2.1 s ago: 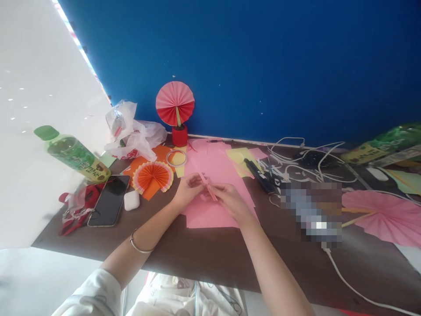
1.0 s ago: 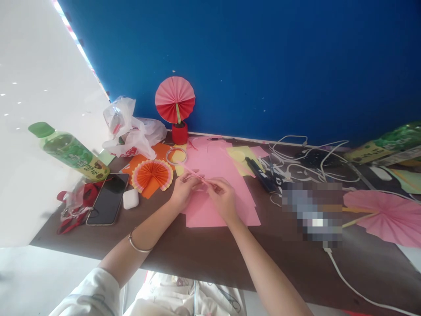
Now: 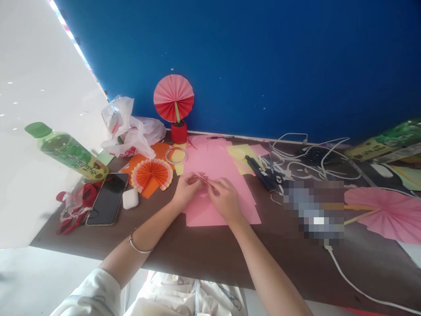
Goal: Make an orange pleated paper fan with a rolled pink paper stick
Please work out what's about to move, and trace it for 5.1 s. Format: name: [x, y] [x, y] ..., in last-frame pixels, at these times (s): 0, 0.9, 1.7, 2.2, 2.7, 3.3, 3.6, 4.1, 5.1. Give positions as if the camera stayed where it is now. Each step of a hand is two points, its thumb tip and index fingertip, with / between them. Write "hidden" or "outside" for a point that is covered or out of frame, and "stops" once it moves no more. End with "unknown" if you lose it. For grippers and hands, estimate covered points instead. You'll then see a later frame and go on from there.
left hand: [207, 179]/[205, 175] [205, 178]/[205, 175] [205, 182]/[206, 176] [204, 178]/[205, 174] [203, 178]/[205, 176] [205, 179]/[206, 177] [203, 177]/[206, 184] [197, 169]/[202, 176] [196, 170]/[202, 175]
right hand: [211, 184]/[204, 182] [208, 187]/[201, 182] [205, 187]/[204, 189] [204, 186]/[203, 191] [204, 185]/[206, 191] [201, 192]/[202, 196] [200, 192]/[206, 198] [201, 192]/[210, 197] [200, 187]/[201, 197]

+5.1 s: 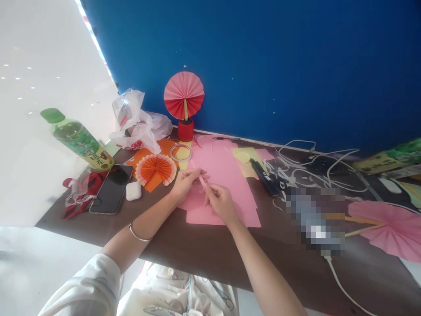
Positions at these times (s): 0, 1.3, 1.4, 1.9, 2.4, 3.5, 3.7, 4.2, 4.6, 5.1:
left hand: [201, 168]/[206, 174] [198, 165]/[203, 167] [199, 165]/[204, 166] [205, 171]/[204, 168] [207, 175]/[207, 172] [195, 162]/[199, 163] [203, 170]/[205, 167] [209, 177]/[210, 174] [197, 163]/[204, 166] [187, 157]/[197, 159]
right hand: [204, 185]/[204, 195] [213, 182]/[213, 190] [214, 181]/[214, 190] [218, 177]/[216, 184] [214, 182]/[212, 189] [215, 180]/[213, 182] [216, 181]/[214, 187] [210, 183]/[209, 191] [211, 181]/[213, 192] [209, 183]/[209, 192]

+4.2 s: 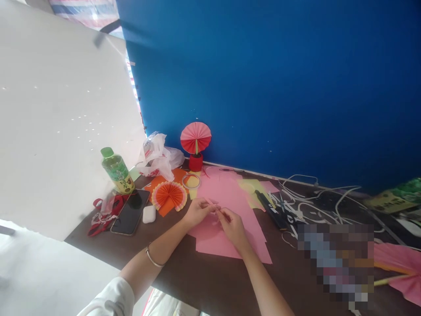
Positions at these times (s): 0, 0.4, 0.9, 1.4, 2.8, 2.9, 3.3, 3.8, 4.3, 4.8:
rolled pink paper stick: [212, 206] [210, 203] [208, 203] [208, 200] [235, 196] [236, 193] [235, 194] [234, 198] [234, 200] hidden
orange pleated paper fan: [169, 194] [169, 194] [169, 194] [169, 194] [169, 194] [169, 194] [169, 194] [169, 194] [174, 196] [216, 208]
left hand: [217, 205]/[217, 203] [206, 192]/[212, 195] [197, 186]/[205, 189] [196, 185]/[201, 188] [209, 199]/[213, 200] [209, 200]/[214, 201] [209, 202]/[215, 203] [195, 205]/[202, 196] [165, 201]/[168, 201] [201, 210]/[206, 204]
right hand: [217, 211]/[216, 219] [218, 210]/[221, 220] [216, 211]/[216, 220] [223, 211]/[217, 211] [260, 207]/[255, 206] [260, 204]/[257, 203] [252, 205]/[248, 204] [251, 211]/[245, 207] [250, 211]/[245, 210] [253, 212]/[247, 211]

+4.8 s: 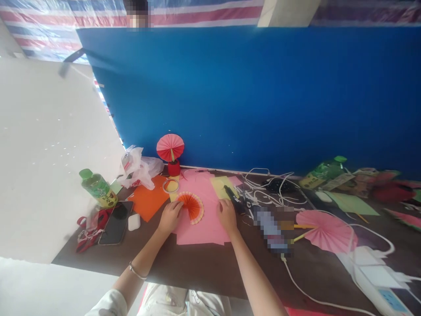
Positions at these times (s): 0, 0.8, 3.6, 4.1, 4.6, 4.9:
white tape roll: [171, 186] [171, 186] [175, 218] [173, 218] [173, 220] [178, 221]
left hand: [179, 209]/[184, 204] [169, 207]/[174, 207] [172, 214]/[174, 216] [172, 221]/[173, 218] [173, 236]/[176, 228] [180, 245]/[185, 239]
right hand: [220, 204]/[217, 204] [234, 203]/[233, 198] unknown

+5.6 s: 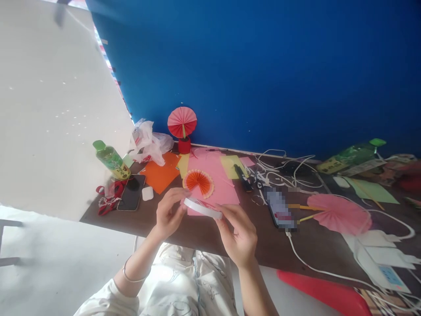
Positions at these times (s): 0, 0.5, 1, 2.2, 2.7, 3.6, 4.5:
white tape roll: [203, 208] [208, 210] [186, 194] [176, 188] stops
black glue gun: [242, 177] [242, 177] [242, 177] [220, 174] [203, 199] [200, 200] [198, 201]
left hand: [185, 205]/[190, 196] [195, 220]/[205, 200] [189, 201]/[190, 185] [173, 182]/[175, 184] [178, 177]/[178, 178] stops
right hand: [220, 216]/[214, 208] [228, 209]/[217, 194] [230, 188]/[224, 181] [222, 183]/[220, 177] [206, 206]/[205, 202] [203, 206]/[201, 202] [202, 207]/[199, 205]

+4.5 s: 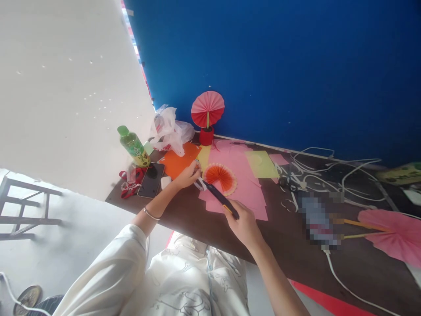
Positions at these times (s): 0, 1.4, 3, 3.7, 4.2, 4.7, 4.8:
white tape roll: [199, 182] [196, 179] hidden [193, 175] [198, 176] [195, 178] [194, 178]

